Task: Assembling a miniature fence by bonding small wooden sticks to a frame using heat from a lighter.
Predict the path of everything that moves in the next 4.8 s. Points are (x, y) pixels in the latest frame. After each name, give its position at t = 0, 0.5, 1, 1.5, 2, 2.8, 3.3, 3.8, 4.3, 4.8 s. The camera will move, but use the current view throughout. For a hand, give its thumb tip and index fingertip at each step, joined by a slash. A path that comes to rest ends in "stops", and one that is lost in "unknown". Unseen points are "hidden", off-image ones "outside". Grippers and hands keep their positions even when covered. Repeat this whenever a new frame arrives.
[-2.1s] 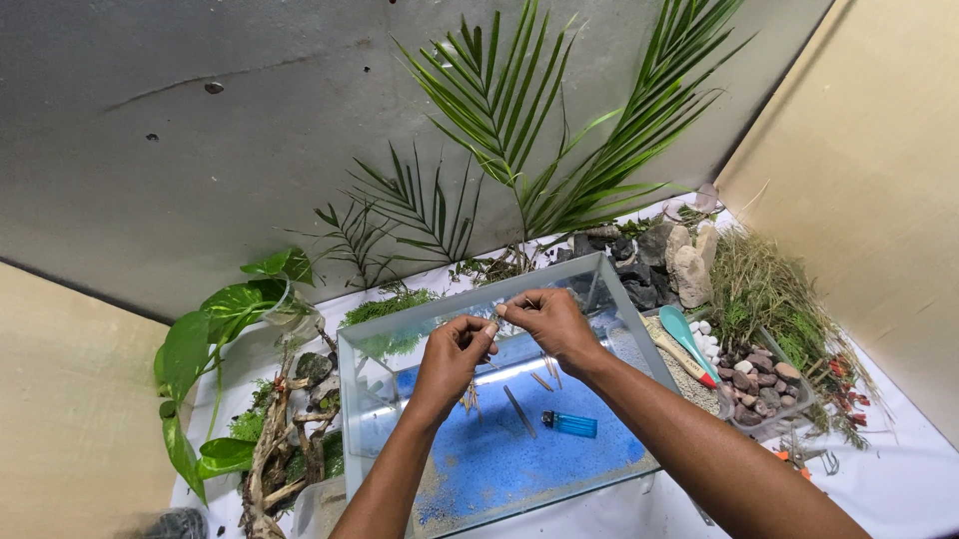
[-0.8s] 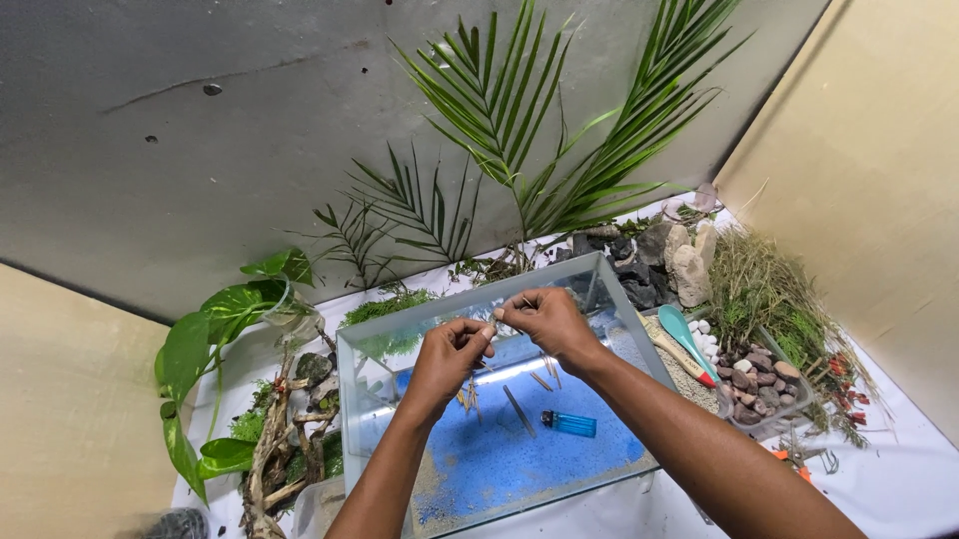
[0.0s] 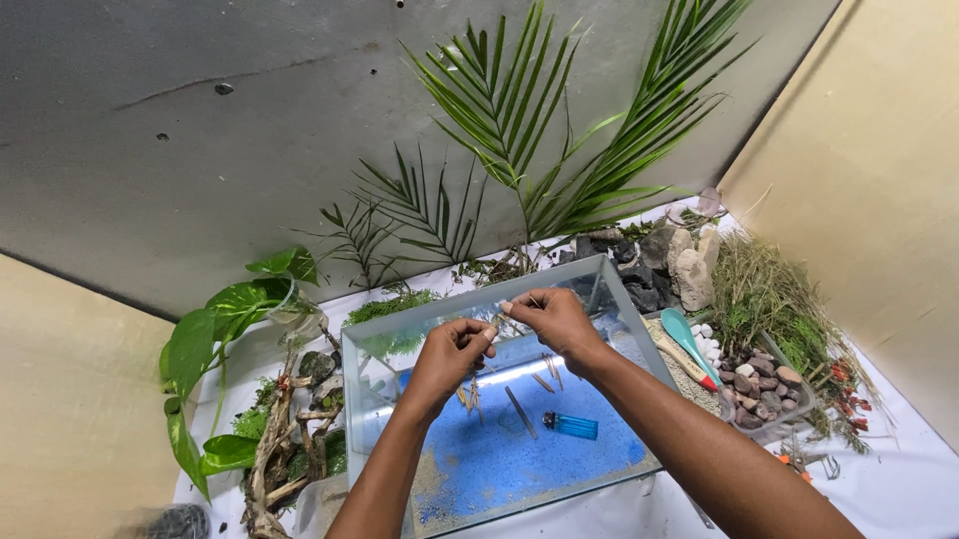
blue lighter: (571, 425) (571, 425) (571, 425) (571, 425) (571, 425) (571, 425) (551, 413) (531, 378) (507, 334) (504, 331)
miniature wooden fence frame: (496, 322) (497, 323) (497, 321) (484, 321) (465, 306) (437, 301) (443, 298) (461, 303) (477, 308) (484, 311)
left hand: (494, 329)/(497, 332) (495, 329)/(497, 336) (492, 320)/(502, 341) (475, 331)/(493, 347) (472, 325)/(478, 336) (478, 328)/(447, 325) (470, 333)/(447, 328) (480, 348)/(461, 338) (480, 351)/(470, 338) (486, 356)/(476, 342)
right hand: (499, 304)/(505, 313) (498, 317)/(505, 325) (498, 309)/(504, 318) (519, 289)/(508, 308) (508, 313)/(502, 317) (518, 376)/(529, 380) (527, 408)/(543, 386) (502, 311)/(516, 345) (505, 315)/(509, 351) (513, 311)/(505, 348)

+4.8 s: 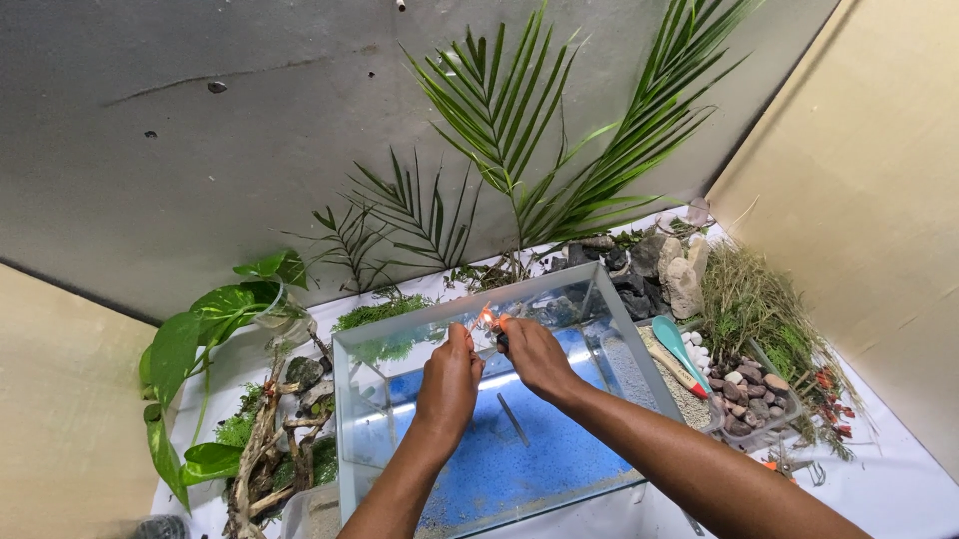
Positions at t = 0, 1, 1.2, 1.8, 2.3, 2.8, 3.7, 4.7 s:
blue lighter: (502, 340) (505, 339) (504, 340) (504, 343) (544, 421) (563, 435) stops
miniature wooden fence frame: (478, 319) (481, 322) (481, 322) (480, 324) (445, 312) (449, 313) (459, 305) (476, 309)
left hand: (480, 364)/(470, 350) (482, 367)/(473, 351) (482, 366)/(473, 352) (481, 369)/(473, 352) (483, 354)/(457, 341) (491, 349)/(462, 340) (453, 313)/(473, 333) (474, 315)/(493, 333)
right hand: (508, 319)/(499, 356) (507, 315)/(500, 354) (507, 315)/(502, 356) (509, 319)/(503, 356) (537, 406)/(542, 401) (533, 391)/(540, 390) (510, 296)/(513, 297) (492, 299)/(497, 298)

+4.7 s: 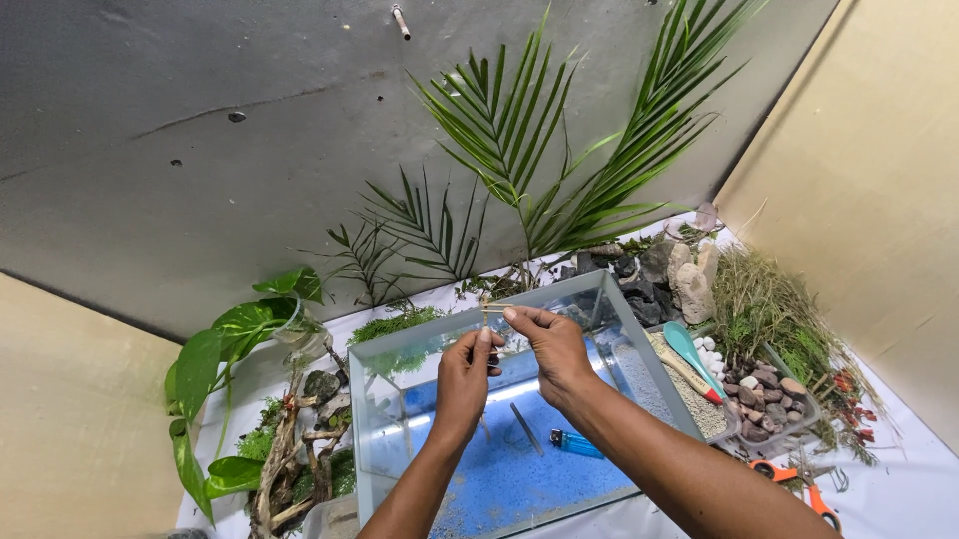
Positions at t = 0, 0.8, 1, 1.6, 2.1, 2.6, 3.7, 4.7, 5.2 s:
miniature wooden fence frame: (485, 320) (490, 321) (490, 321) (489, 324) (508, 337) (516, 341) (516, 346) (506, 356) (505, 353)
small wooden stick: (501, 310) (503, 311) (504, 311) (504, 314) hidden hidden (528, 354) (513, 368) (512, 365)
left hand: (484, 326)/(504, 344) (486, 331)/(507, 351) (486, 331)/(507, 350) (486, 332)/(505, 351) (505, 343)/(516, 368) (509, 348)/(519, 374) (502, 360)/(508, 381) (504, 360)/(500, 357) (499, 354)/(501, 354)
right hand: (501, 310)/(507, 309) (503, 310)/(513, 312) (504, 310)/(513, 312) (539, 290)/(520, 299) (506, 320)/(508, 320) (515, 336)/(517, 328) (528, 331)/(533, 331) (510, 345)/(519, 353) (507, 342)/(517, 348)

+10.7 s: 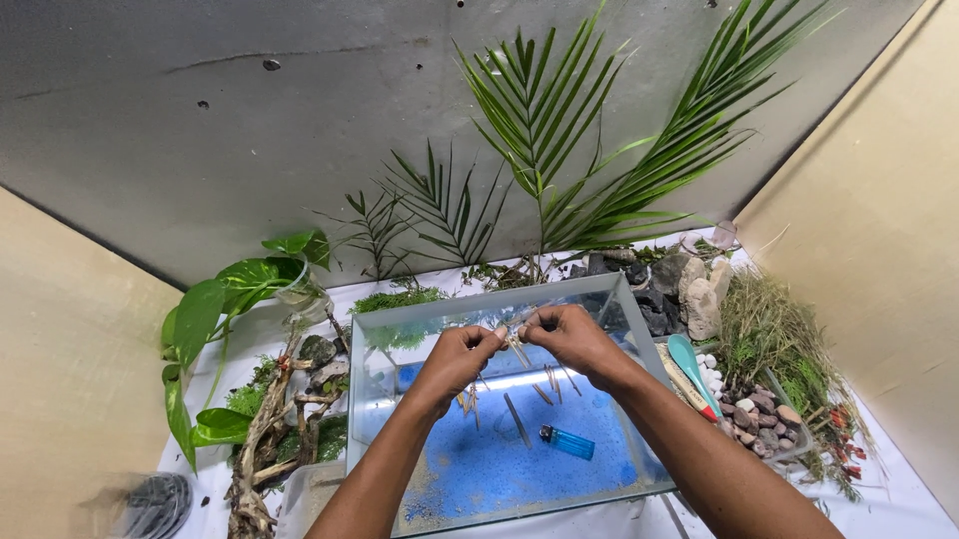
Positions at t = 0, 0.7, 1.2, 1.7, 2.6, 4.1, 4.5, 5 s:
small wooden stick: (520, 353) (525, 337) (509, 317) (516, 323) hidden hidden hidden hidden
left hand: (503, 329)/(503, 351) (505, 353)/(512, 354) (496, 339)/(508, 334) (503, 346)/(515, 341) stops
right hand: (519, 328)/(522, 340) (522, 311)/(524, 329) (549, 299)/(545, 320) (510, 330)/(513, 319) (511, 334)/(511, 325) (518, 336)/(517, 335) stops

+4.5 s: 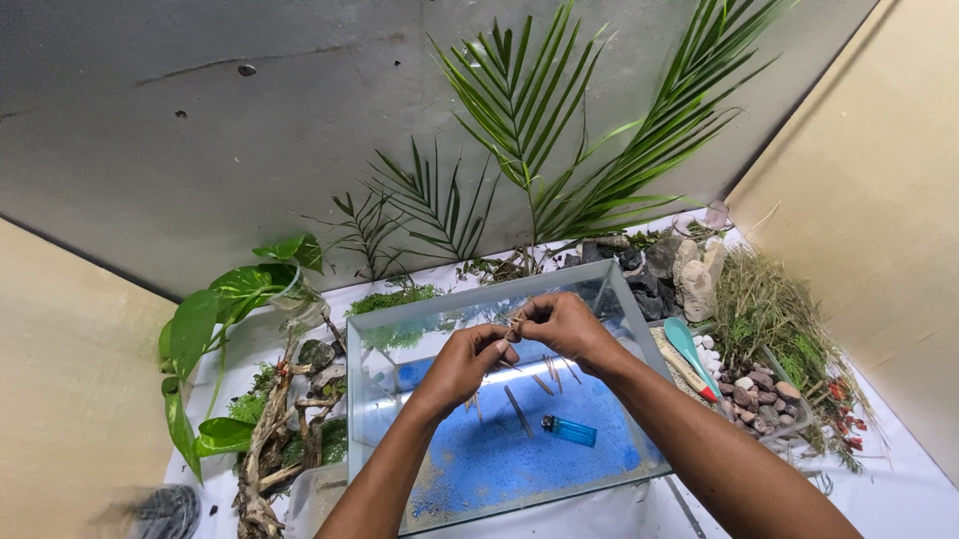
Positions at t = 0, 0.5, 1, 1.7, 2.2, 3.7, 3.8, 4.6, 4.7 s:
small wooden stick: hidden hidden hidden (512, 317) (511, 316) (527, 339) (527, 342) (523, 348) (519, 348)
left hand: (505, 343)/(517, 337) (504, 342)/(518, 334) (503, 342)/(516, 336) (492, 335)/(504, 328) (493, 335)/(505, 328) (501, 348)/(513, 345) (501, 350)/(513, 347) (496, 351)/(505, 347) (491, 351)/(501, 351)
right hand: (515, 329)/(515, 328) (512, 324)/(514, 327) (503, 326)/(510, 327) (532, 297)/(531, 308) (519, 311)/(525, 318) (513, 306)/(519, 316) (517, 305)/(522, 320) (536, 309)/(538, 320) (539, 317)/(546, 328)

